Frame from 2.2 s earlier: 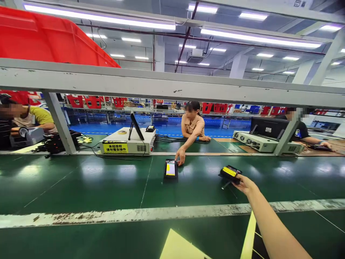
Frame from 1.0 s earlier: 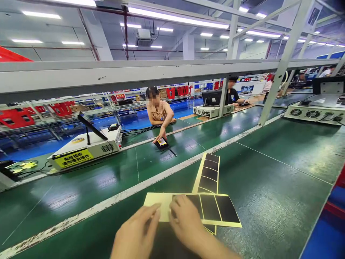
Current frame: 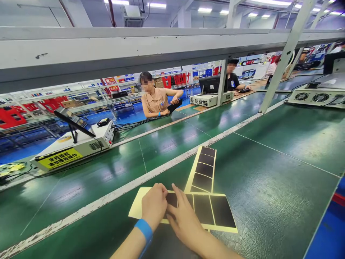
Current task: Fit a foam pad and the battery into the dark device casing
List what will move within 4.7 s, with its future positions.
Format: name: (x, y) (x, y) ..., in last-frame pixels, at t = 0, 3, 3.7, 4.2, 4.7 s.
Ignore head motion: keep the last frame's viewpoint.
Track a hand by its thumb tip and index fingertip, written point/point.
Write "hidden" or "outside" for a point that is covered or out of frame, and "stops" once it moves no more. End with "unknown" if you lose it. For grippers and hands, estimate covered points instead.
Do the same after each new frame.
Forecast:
black foam pad: (171, 201) outside outside hidden hidden
right hand: (173, 215)/(163, 206) outside outside outside unknown

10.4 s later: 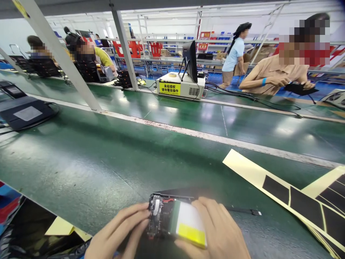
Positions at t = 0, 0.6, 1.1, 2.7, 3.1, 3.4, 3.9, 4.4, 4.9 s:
white and yellow battery: (190, 224) (185, 225) (182, 224) (182, 219) (181, 217) (181, 218) (182, 218) stops
left hand: (150, 222)/(153, 208) (163, 245)/(170, 205) (156, 230)/(168, 207) unknown
right hand: (182, 235)/(195, 206) (180, 244)/(189, 208) (174, 240)/(184, 207) (177, 223)/(180, 203) (180, 220)/(181, 204) (179, 221)/(181, 206) (180, 220)/(181, 206) (181, 217)/(183, 207) (182, 216)/(184, 210)

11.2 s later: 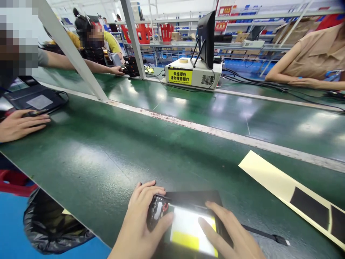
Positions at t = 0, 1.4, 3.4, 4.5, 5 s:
dark device casing with cable: (184, 227) (182, 217) (186, 226) (187, 227) (176, 219)
white and yellow battery: (193, 232) (184, 226) (194, 232) (194, 231) (181, 224)
left hand: (167, 211)/(165, 195) (159, 220)/(175, 204) unknown
right hand: (205, 251)/(200, 221) (176, 231)/(170, 213) (176, 251)/(169, 241) (183, 258)/(172, 245) (176, 228)/(170, 202)

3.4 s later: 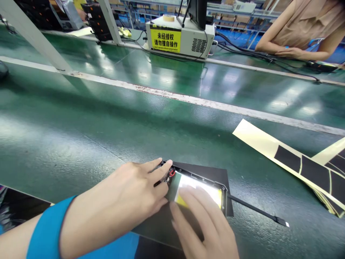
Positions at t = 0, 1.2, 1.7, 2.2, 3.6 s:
dark device casing with cable: (189, 193) (189, 193) (179, 188) (179, 187) (188, 191)
white and yellow battery: (197, 196) (197, 195) (184, 192) (184, 190) (191, 197)
right hand: (181, 215)/(173, 208) (189, 219)/(176, 212) (180, 196)/(171, 174) (177, 196)/(169, 176) unknown

